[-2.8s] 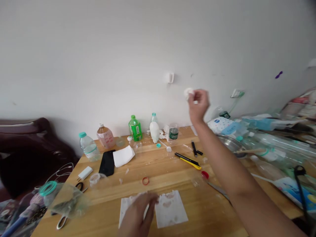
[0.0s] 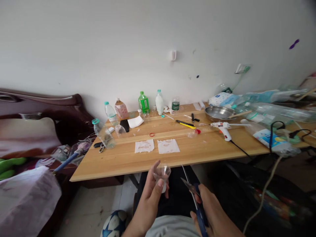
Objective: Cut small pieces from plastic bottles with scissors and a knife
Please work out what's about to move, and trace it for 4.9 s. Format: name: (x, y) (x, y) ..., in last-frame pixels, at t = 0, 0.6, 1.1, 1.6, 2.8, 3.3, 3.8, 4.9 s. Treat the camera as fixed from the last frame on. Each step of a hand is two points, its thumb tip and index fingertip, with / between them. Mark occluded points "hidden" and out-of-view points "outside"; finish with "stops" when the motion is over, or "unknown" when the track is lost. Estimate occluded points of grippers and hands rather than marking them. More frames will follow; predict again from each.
blue-handled scissors: (196, 199) (186, 190) (185, 195) (185, 195) (187, 199) (188, 200) (188, 199) hidden
cut-off clear plastic bottle top: (162, 176) (164, 178) (159, 178) (161, 182) (166, 182) (167, 182) (169, 184) hidden
left hand: (160, 179)/(159, 162) (161, 172)/(162, 165) (164, 179)/(152, 165) (164, 181)/(158, 168) (165, 189)/(161, 172) (173, 190)/(162, 170) (179, 193)/(167, 174) unknown
right hand: (196, 212)/(192, 192) (197, 200)/(193, 191) (192, 208)/(191, 206) (191, 208)/(190, 204) (195, 212)/(192, 210) (195, 210)/(193, 208) (198, 212)/(192, 206) unknown

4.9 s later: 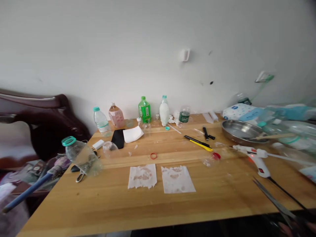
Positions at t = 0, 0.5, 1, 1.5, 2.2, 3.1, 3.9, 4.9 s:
blue-handled scissors: hidden hidden (191, 170) (172, 150) (173, 151) (169, 157) (172, 158) (174, 158)
cut-off clear plastic bottle top: hidden hidden (149, 149) (145, 142) (141, 141) (152, 151) (154, 152) (155, 150)

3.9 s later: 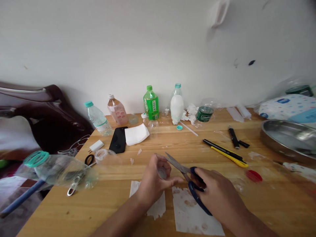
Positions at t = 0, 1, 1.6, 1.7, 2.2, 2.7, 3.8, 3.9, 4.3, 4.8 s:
blue-handled scissors: (188, 175) (190, 174) (189, 175) (190, 175) (190, 174) (190, 173) (191, 175) (190, 174) (194, 169) (188, 172)
cut-off clear plastic bottle top: (163, 171) (164, 167) (166, 170) (165, 169) (163, 168) (163, 165) (168, 174) (168, 173) (162, 163) (162, 162)
left hand: (185, 178)/(166, 165) (186, 181)/(172, 160) (188, 185)/(174, 167) (187, 186)/(174, 166) (180, 183)/(166, 160) (178, 177)/(168, 155) (186, 190)/(176, 172) (189, 195)/(179, 172) (174, 172)/(164, 156) (174, 172)/(165, 151)
right hand: (193, 180)/(195, 182) (197, 182)/(192, 176) (195, 184)/(194, 183) (194, 184)/(194, 183) (196, 184)/(195, 183) (195, 183)/(194, 183) (194, 183)/(194, 181) (195, 184)/(195, 182) (194, 178)/(196, 177) (187, 181)/(193, 181)

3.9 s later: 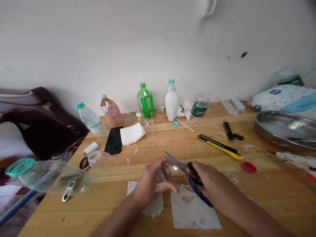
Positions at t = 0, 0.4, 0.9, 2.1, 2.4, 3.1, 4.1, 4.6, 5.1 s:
blue-handled scissors: (187, 170) (190, 166) (184, 170) (187, 170) (187, 168) (189, 162) (184, 170) stops
cut-off clear plastic bottle top: (163, 172) (157, 162) (157, 161) (159, 164) (156, 162) (150, 158) (160, 163) (158, 163) (160, 166)
left hand: (184, 193)/(175, 170) (169, 171)/(159, 155) (170, 170)/(159, 150) (170, 170)/(162, 151) (166, 165)/(159, 149) (157, 155)/(156, 155) (168, 164)/(164, 153) (170, 167)/(158, 151) (172, 171)/(163, 154)
right hand: (192, 181)/(192, 179) (191, 175)/(193, 174) (183, 178)/(189, 178) (192, 176)/(194, 178) (187, 177)/(190, 172) (186, 169)/(191, 169) (188, 177)/(188, 177) (190, 179)/(189, 178) (194, 181)/(191, 179)

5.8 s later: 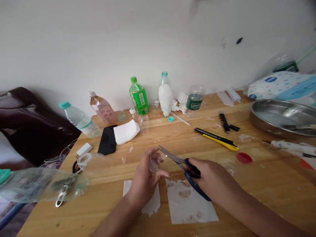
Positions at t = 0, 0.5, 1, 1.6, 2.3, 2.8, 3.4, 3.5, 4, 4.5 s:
cut-off clear plastic bottle top: (155, 164) (156, 167) (155, 166) (154, 167) (156, 172) (153, 167) (155, 170) stops
left hand: (169, 171)/(158, 150) (173, 176)/(163, 156) (172, 179)/(161, 157) (168, 185)/(163, 158) (169, 193)/(166, 176) (174, 183)/(155, 156) (172, 175)/(158, 156) (172, 177)/(156, 155) (173, 184)/(158, 157) (172, 191)/(162, 159)

